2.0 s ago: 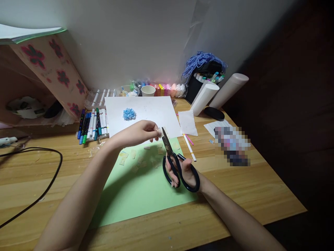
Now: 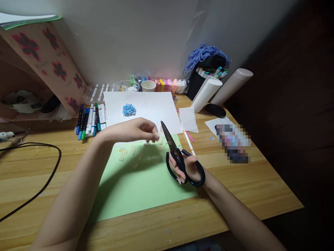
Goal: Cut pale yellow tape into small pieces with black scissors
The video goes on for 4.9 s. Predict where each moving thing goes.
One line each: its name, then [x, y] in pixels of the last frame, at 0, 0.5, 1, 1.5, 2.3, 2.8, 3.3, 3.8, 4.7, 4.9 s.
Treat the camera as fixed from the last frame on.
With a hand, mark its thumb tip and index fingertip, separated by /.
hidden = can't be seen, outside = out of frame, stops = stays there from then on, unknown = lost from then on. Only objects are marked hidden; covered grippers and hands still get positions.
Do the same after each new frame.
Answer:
black scissors: [177, 154] [182, 156] [199, 137] [201, 132] [176, 149] [179, 147] [179, 147] [186, 145] [196, 138] [197, 137]
pale yellow tape piece: hidden hidden hidden hidden [174, 117] [177, 119] [178, 119] [170, 139] hidden hidden
left hand: [159, 139]/[155, 143] [154, 143]/[153, 144] [159, 143]/[159, 145] [178, 141]/[179, 138] [175, 115]/[174, 116] [180, 118]/[180, 120] [182, 118]/[182, 120] [173, 144]/[169, 139] [169, 132]/[170, 133] [167, 132]/[172, 131]
right hand: [191, 156]/[171, 165] [190, 139]/[179, 166] [212, 120]/[192, 143] [215, 118]/[191, 137] [186, 151]/[166, 156] [186, 153]/[170, 155] [180, 153]/[170, 156] [212, 137]/[181, 154] [224, 125]/[194, 146] [226, 124]/[193, 145]

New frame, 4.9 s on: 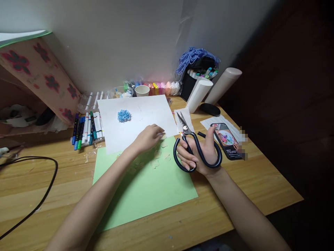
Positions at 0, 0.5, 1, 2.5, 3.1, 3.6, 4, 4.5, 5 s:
black scissors: [191, 139] [185, 136] [179, 139] [163, 165] [156, 175] [155, 177] [156, 177] [156, 176] [161, 172]
pale yellow tape piece: hidden hidden [133, 171] [145, 155] [144, 151] [144, 151] [145, 152] [144, 151] [142, 153]
left hand: [163, 136]/[168, 134] [142, 141]/[145, 142] [131, 170]/[129, 158] [143, 159]/[135, 152] [145, 150]/[137, 144] [145, 152]/[137, 145] [145, 151]/[138, 145] [145, 151]/[138, 145] [142, 158]/[143, 154]
right hand: [217, 125]/[187, 148] [182, 140]/[189, 143] [173, 141]/[179, 143] [172, 156]/[157, 172] [167, 180]/[154, 187] [168, 187]/[153, 188] [169, 185]/[153, 188] [163, 188]/[156, 188] [171, 150]/[155, 182]

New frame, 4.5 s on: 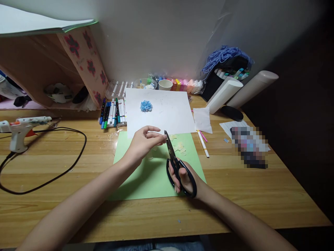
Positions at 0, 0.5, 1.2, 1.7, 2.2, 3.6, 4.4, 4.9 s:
black scissors: [175, 162] [178, 160] [182, 153] [179, 154] [176, 159] [182, 154] [184, 152] [185, 152]
pale yellow tape piece: hidden hidden hidden hidden [166, 123] [179, 127] stops
left hand: [168, 137]/[160, 131] [159, 145]/[160, 142] [147, 141]/[146, 142] [148, 144]/[149, 142] [164, 120]/[162, 122] [178, 126]/[177, 129] stops
right hand: [184, 170]/[171, 173] [191, 142]/[172, 167] [196, 138]/[176, 160] [193, 141]/[173, 164] [189, 149]/[168, 167] [185, 155]/[173, 161] [199, 154]/[176, 159] [202, 154]/[176, 159]

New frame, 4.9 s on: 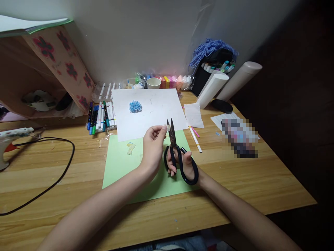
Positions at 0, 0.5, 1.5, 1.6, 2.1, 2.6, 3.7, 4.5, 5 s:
black scissors: [175, 151] [176, 151] [168, 161] [168, 162] [171, 157] [171, 147] [167, 149] [145, 152] [140, 160]
pale yellow tape piece: [169, 128] [169, 128] [157, 142] [157, 141] [121, 100] hidden hidden hidden hidden
pale yellow tape piece: hidden hidden hidden hidden hidden hidden [132, 142] [129, 139] [134, 132]
left hand: [167, 126]/[166, 129] [167, 127]/[167, 129] [158, 144]/[157, 144] [157, 142]/[156, 145] [121, 99]/[122, 104] [123, 80]/[127, 79] [131, 142]/[130, 141] [126, 139]/[121, 137] [131, 131]/[127, 131]
right hand: [191, 153]/[168, 159] [185, 155]/[169, 160] [157, 175]/[169, 162] [157, 173]/[169, 162] [159, 166]/[171, 163] [168, 155]/[169, 158] [162, 144]/[162, 156] [145, 146]/[138, 158] [141, 157]/[136, 167]

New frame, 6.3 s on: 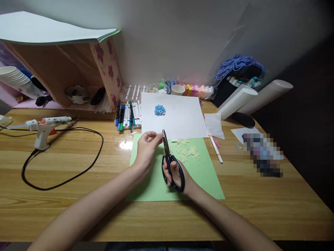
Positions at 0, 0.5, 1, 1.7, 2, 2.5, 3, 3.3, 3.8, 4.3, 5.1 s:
black scissors: [169, 160] [174, 164] [176, 158] [172, 162] [171, 163] [172, 162] [172, 168] [198, 147] [218, 142] [225, 141] [219, 147]
pale yellow tape piece: [163, 135] [161, 146] hidden hidden hidden hidden hidden hidden hidden hidden hidden
pale yellow tape piece: hidden hidden hidden [169, 134] [169, 134] [170, 137] [162, 140] hidden hidden hidden hidden
left hand: [164, 134]/[156, 134] [162, 145]/[160, 142] [154, 148]/[153, 148] [170, 133]/[168, 137] [169, 132]/[166, 137] [173, 135]/[170, 141] [166, 138]/[162, 140] [163, 139]/[164, 139] [169, 156]/[165, 156] [185, 157]/[182, 155] [198, 147]/[191, 140]
right hand: [173, 162]/[163, 168] [183, 149]/[165, 170] [184, 146]/[168, 164] [179, 155]/[161, 167] [176, 158]/[162, 170] [178, 162]/[164, 169] [180, 150]/[163, 172] [211, 135]/[187, 154] [236, 132]/[210, 146] [245, 130]/[215, 144] [201, 146]/[202, 149]

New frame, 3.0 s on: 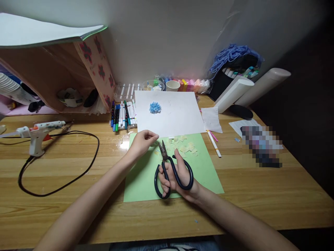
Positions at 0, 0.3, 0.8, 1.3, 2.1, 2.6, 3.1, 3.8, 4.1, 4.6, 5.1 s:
black scissors: [169, 166] [193, 144] [214, 137] [221, 136] [215, 142] [197, 159] [195, 159] [195, 159] [192, 161] [206, 149] [212, 144]
pale yellow tape piece: hidden hidden hidden hidden [193, 144] [184, 131] [183, 132] [182, 133] [182, 133] [192, 139] [197, 143]
left hand: [162, 136]/[158, 138] [159, 138]/[160, 137] [166, 154]/[162, 155] [183, 154]/[180, 153] [194, 143]/[187, 137] [185, 130]/[178, 122] [184, 133]/[177, 125] [183, 135]/[178, 126] [183, 134]/[179, 127] [195, 138]/[191, 137] [201, 142]/[195, 145]
right hand: [176, 148]/[160, 171] [206, 131]/[183, 151] [232, 126]/[206, 142] [241, 124]/[212, 139] [197, 143]/[199, 145] [217, 162]/[189, 169] [213, 161]/[188, 170] [207, 164]/[189, 169] [207, 157]/[184, 170] [194, 148]/[191, 150] [200, 143]/[197, 147]

